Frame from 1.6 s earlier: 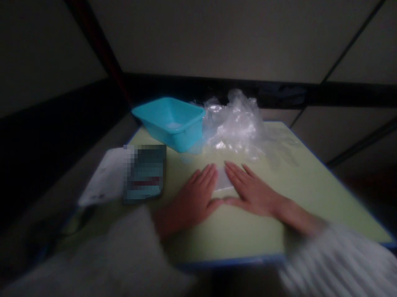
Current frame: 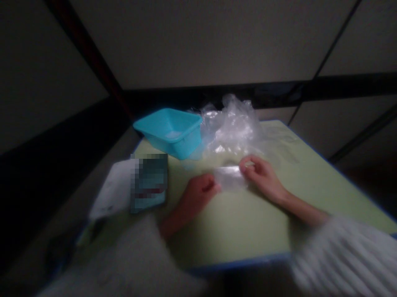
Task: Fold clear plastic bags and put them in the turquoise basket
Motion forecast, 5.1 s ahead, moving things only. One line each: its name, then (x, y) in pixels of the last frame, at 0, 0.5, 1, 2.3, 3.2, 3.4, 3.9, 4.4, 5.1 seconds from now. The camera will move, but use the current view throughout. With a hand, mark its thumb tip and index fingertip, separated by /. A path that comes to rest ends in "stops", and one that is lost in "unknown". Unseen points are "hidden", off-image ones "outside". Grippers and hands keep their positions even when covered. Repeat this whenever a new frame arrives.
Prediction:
small folded clear plastic bag: (230, 178) (229, 190) (228, 188) (229, 184) (217, 183) (218, 181) (260, 117) (219, 146) (228, 162)
turquoise plastic basket: (171, 132) (171, 132) (171, 132) (171, 132) (170, 131) (171, 129) (203, 131) (234, 153) (240, 159)
left hand: (219, 186)/(215, 192) (216, 179)/(213, 188) (213, 176)/(211, 186) (218, 183)/(213, 170) (184, 151)/(183, 145) (180, 149)/(182, 148) (204, 177)/(210, 183) (223, 200)/(230, 208) (225, 207)/(233, 214)
right hand: (239, 171)/(242, 170) (231, 185)/(233, 172) (233, 179)/(228, 178) (235, 180)/(234, 176) (222, 176)/(220, 175) (224, 174)/(222, 172) (274, 125)/(277, 116) (235, 143)/(228, 147) (230, 150)/(218, 156)

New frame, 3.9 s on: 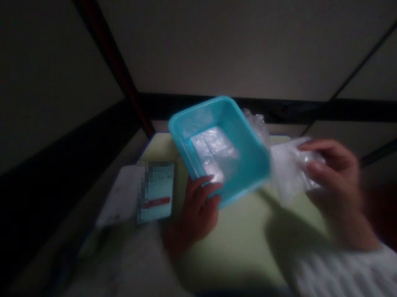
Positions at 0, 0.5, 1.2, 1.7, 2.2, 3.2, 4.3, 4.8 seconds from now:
small folded clear plastic bag: (294, 168) (236, 173) (237, 179) (237, 180) (237, 179) (182, 145) stops
turquoise plastic basket: (219, 151) (249, 179) (254, 185) (252, 184) (253, 183) (183, 140) stops
large clear plastic bag: hidden hidden hidden hidden hidden (254, 165) (241, 200) (241, 229)
left hand: (215, 197)/(221, 205) (233, 225)/(238, 233) (234, 232)/(240, 239) (233, 228)/(240, 235) (231, 225)/(239, 233) (194, 158)/(191, 157) (220, 195)/(230, 185) (229, 198)/(223, 200)
right hand: (297, 161)/(300, 152) (251, 169)/(244, 173) (239, 166)/(227, 171) (247, 160)/(236, 163) (243, 163)/(234, 164) (253, 175)/(252, 170) (243, 211)/(238, 209) (275, 165)/(247, 161)

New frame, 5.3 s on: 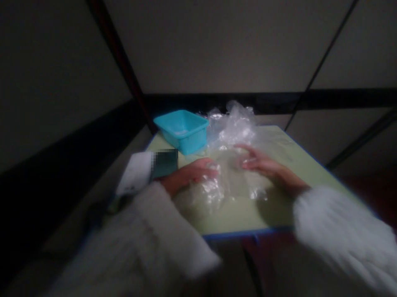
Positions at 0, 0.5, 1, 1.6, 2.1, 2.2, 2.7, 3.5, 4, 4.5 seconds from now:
large clear plastic bag: (223, 183) (222, 188) (225, 190) (228, 191) (227, 197) (229, 197) (232, 203) (232, 203) (231, 203) (233, 197)
right hand: (243, 168)/(235, 148) (260, 191)/(239, 183) (243, 176)/(237, 175) (245, 167)/(236, 162) (228, 179)/(216, 172) (232, 172)/(220, 164) (239, 162)/(232, 159) (232, 168)/(226, 160) (229, 178)/(222, 163) (231, 173)/(230, 159)

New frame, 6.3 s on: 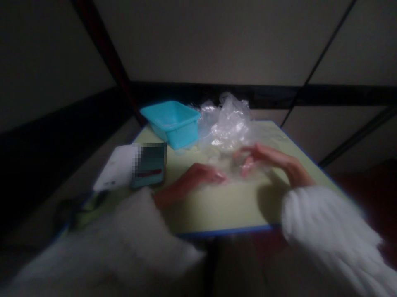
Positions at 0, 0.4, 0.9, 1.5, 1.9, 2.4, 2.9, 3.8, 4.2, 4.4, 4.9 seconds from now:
large clear plastic bag: (228, 172) (234, 190) (236, 199) (233, 198) (230, 194) (234, 197) (231, 191) (227, 190) stops
left hand: (218, 175)/(224, 187) (231, 210)/(240, 191) (230, 200)/(234, 197) (220, 188)/(222, 167) (214, 188)/(217, 165) (222, 189)/(225, 167) (209, 191)/(213, 170) (209, 195)/(216, 172) (215, 188)/(219, 166) (215, 190)/(221, 168) (212, 194)/(218, 172)
right hand: (250, 141)/(233, 162) (246, 147)/(238, 164) (234, 158)/(232, 165) (228, 159)/(224, 157) (233, 171)/(225, 158) (236, 175)/(233, 155) (242, 169)/(239, 153) (230, 196)/(222, 167) (237, 176)/(231, 153) (235, 182)/(228, 157) (235, 190)/(227, 163)

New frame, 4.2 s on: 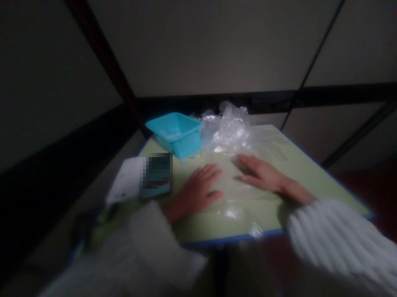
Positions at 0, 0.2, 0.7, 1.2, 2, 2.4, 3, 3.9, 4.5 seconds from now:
left hand: (221, 194)/(223, 172) (221, 196)/(225, 174) (218, 201)/(222, 178) (225, 196)/(227, 173) (219, 207)/(222, 179) (218, 207)/(222, 179) (260, 223)/(253, 184) (213, 198)/(214, 171) (247, 187)/(240, 169)
right hand: (241, 181)/(234, 159) (239, 187)/(231, 163) (240, 195)/(231, 169) (235, 198)/(229, 166) (242, 233)/(231, 185) (250, 234)/(239, 187) (253, 236)/(247, 181) (258, 232)/(250, 182) (240, 172)/(233, 158)

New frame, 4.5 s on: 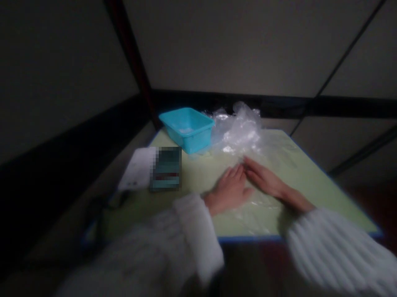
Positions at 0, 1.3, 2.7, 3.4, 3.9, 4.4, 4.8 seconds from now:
large clear plastic bag: (243, 194) (236, 194) (233, 192) (235, 193) stops
left hand: (251, 190)/(245, 171) (223, 181)/(220, 165) (222, 198)/(220, 172) (229, 200)/(229, 177) unknown
right hand: (245, 174)/(240, 159) (240, 194)/(237, 167) (251, 234)/(244, 190) (251, 233)/(244, 191) (245, 186)/(237, 161) unknown

